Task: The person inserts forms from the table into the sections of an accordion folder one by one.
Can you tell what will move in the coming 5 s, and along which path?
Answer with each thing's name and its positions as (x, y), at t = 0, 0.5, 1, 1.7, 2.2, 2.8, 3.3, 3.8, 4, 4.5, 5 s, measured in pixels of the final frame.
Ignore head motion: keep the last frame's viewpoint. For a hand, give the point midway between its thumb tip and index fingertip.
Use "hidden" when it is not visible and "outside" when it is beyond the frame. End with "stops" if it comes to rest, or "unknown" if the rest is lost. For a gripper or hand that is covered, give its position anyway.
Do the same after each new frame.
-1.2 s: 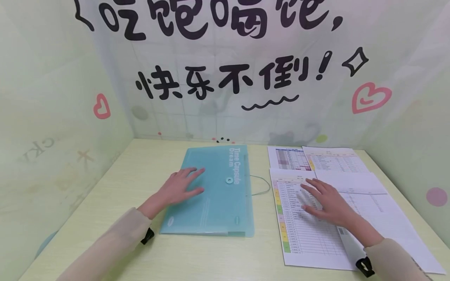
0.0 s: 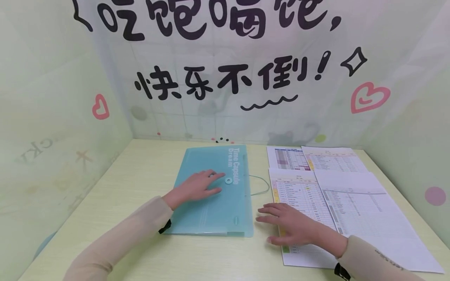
left hand: (217, 182) (227, 180) (236, 180) (238, 187) (239, 188) (240, 182) (240, 172) (237, 164) (234, 160) (231, 155) (230, 154)
right hand: (255, 228) (248, 238) stops

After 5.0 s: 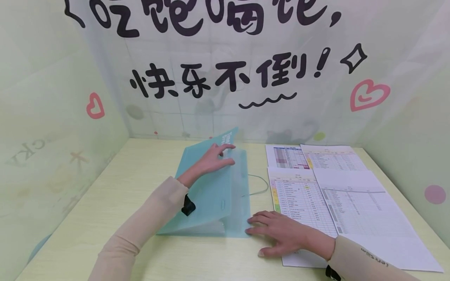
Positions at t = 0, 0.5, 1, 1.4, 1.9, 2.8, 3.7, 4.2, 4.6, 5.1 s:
white form with gray table: (371, 213) (371, 213) (371, 213) (371, 213) (371, 213) (371, 213) (370, 213) (371, 211) (369, 207) (367, 196)

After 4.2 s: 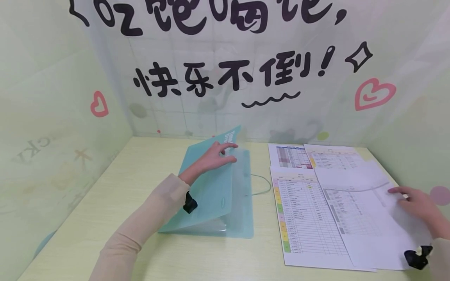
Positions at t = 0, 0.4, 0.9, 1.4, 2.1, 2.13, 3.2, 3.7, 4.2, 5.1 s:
white form with gray table: (375, 212) (373, 208) (371, 197) (367, 179) (344, 168) (343, 168) (295, 178) (278, 174) (265, 173) (252, 179)
right hand: (388, 196) (385, 187) (384, 172) (382, 156) (366, 150) (364, 150) (314, 160) (300, 160) (288, 161) (270, 168)

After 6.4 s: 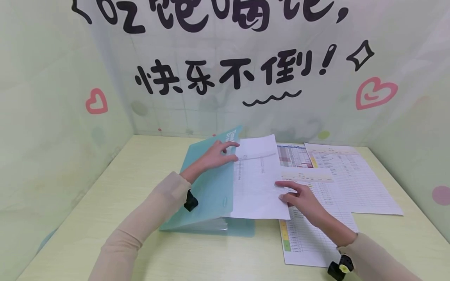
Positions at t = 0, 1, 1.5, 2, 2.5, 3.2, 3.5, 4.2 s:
white form with gray table: (252, 178) (244, 176) (241, 176) (239, 174) (237, 185) (238, 175) stops
right hand: (271, 190) (248, 186) (238, 186) (231, 186) (228, 187) (233, 187) (248, 182) (282, 175)

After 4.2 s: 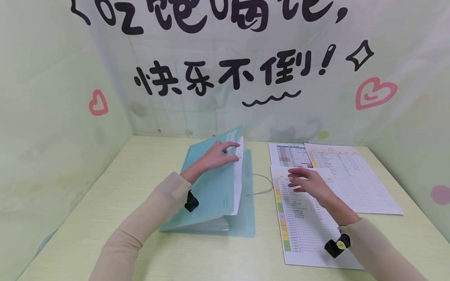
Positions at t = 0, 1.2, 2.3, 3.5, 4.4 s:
form with multicolored side column: (314, 214) (314, 214) (315, 213) (320, 195) (304, 172)
right hand: (282, 175) (329, 190) (327, 200) (335, 181) (323, 167)

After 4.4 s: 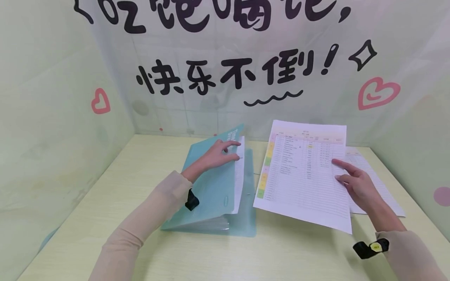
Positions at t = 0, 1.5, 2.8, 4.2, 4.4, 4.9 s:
form with multicolored side column: (306, 172) (286, 181) (264, 181) (254, 182) stops
right hand: (325, 168) (303, 175) (281, 172) (267, 178) (267, 185) (269, 192)

